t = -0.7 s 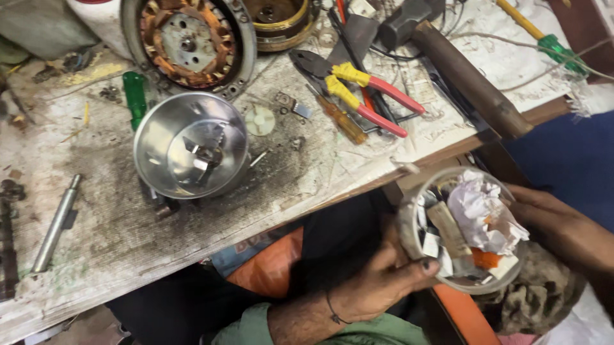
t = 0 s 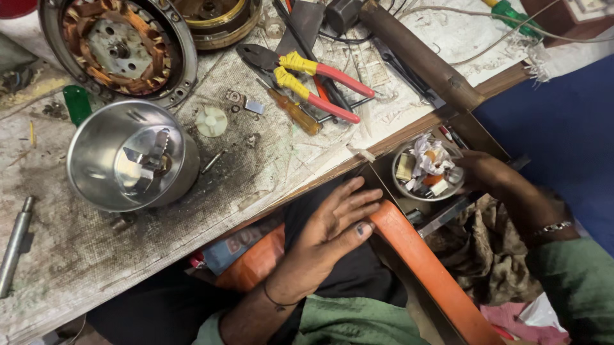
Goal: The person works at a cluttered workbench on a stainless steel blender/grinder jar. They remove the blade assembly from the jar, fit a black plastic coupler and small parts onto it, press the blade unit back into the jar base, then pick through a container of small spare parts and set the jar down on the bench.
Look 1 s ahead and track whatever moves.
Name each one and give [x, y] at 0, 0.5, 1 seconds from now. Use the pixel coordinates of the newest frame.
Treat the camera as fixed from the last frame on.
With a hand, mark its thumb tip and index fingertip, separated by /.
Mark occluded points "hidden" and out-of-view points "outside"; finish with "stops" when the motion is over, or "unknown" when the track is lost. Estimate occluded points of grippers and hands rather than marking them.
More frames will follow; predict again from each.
round clear plastic container of spare parts: [428, 169] [394, 156] hidden
left hand: [365, 228]/[361, 180] [361, 244]/[354, 186] [198, 199]/[76, 163]
right hand: [452, 154]/[437, 148] [405, 137]/[399, 131] [462, 206]/[464, 199]

